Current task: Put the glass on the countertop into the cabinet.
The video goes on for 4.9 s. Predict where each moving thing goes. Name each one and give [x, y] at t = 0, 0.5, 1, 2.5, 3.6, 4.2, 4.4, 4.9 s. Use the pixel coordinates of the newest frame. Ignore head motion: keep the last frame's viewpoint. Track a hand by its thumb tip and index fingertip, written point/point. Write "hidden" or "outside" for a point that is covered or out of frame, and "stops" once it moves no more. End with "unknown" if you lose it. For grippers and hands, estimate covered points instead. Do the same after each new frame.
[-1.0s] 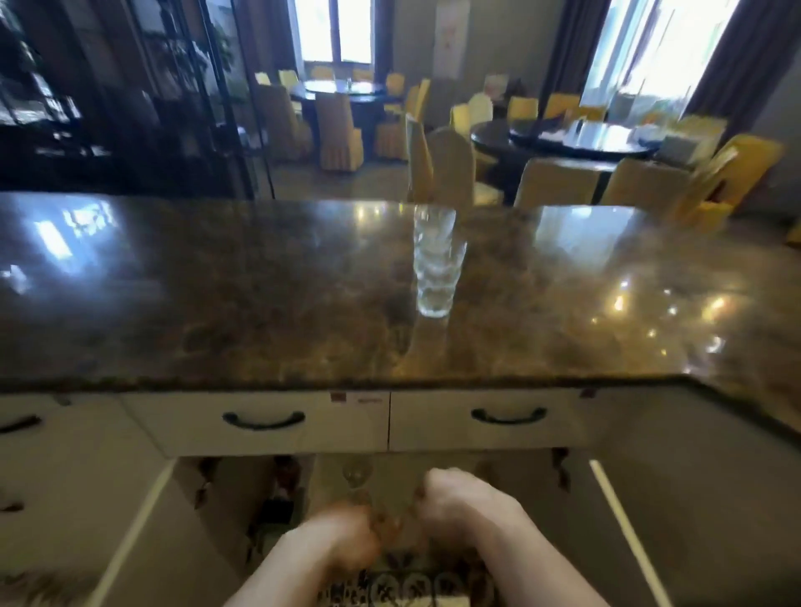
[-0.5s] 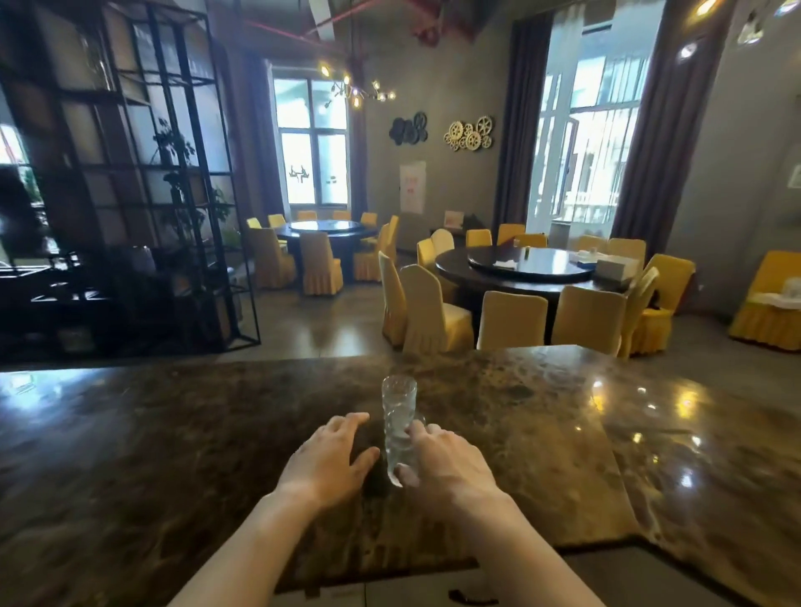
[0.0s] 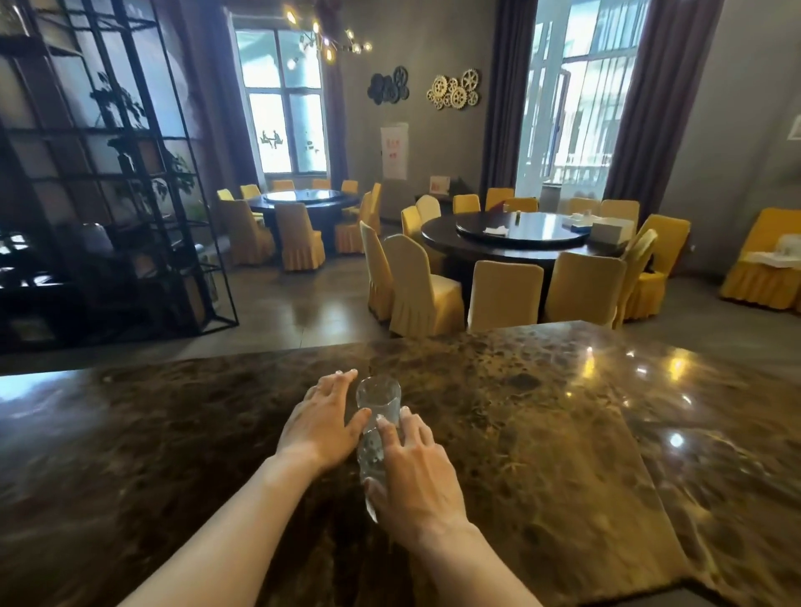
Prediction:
clear drinking glass: [378, 399] [388, 398] [339, 376] outside outside outside stops
clear drinking glass: [374, 463] [372, 460] [373, 470] outside outside outside outside outside
left hand: [370, 409]/[354, 365] [394, 413]/[383, 359] [355, 383]/[329, 329] outside outside outside outside outside
right hand: [364, 475]/[379, 406] [361, 475]/[388, 404] [357, 478]/[377, 422] outside outside outside outside outside

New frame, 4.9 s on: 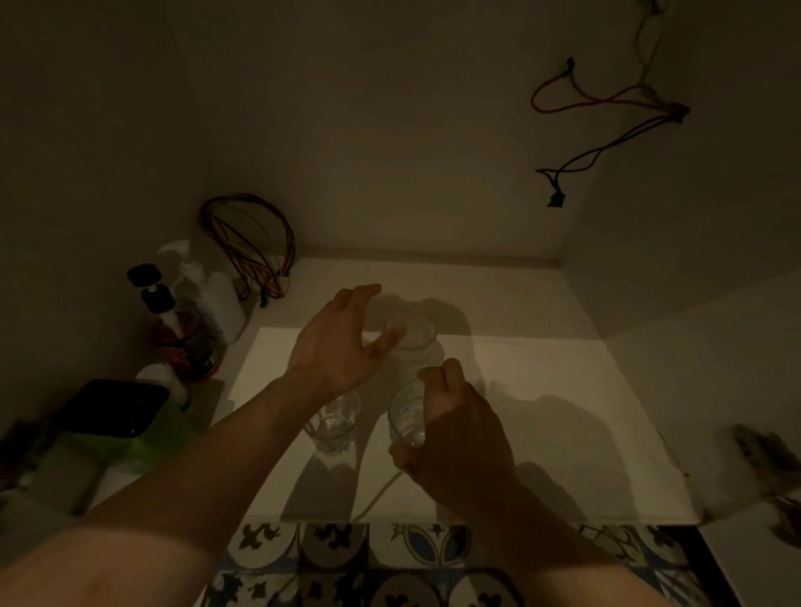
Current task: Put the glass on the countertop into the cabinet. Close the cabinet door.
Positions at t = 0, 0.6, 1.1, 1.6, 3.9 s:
left hand: [400, 324]/[378, 282] [380, 330]/[363, 295] [384, 352]/[373, 314] unknown
right hand: [388, 447]/[415, 380] [376, 426]/[410, 366] [395, 391]/[423, 360] unknown

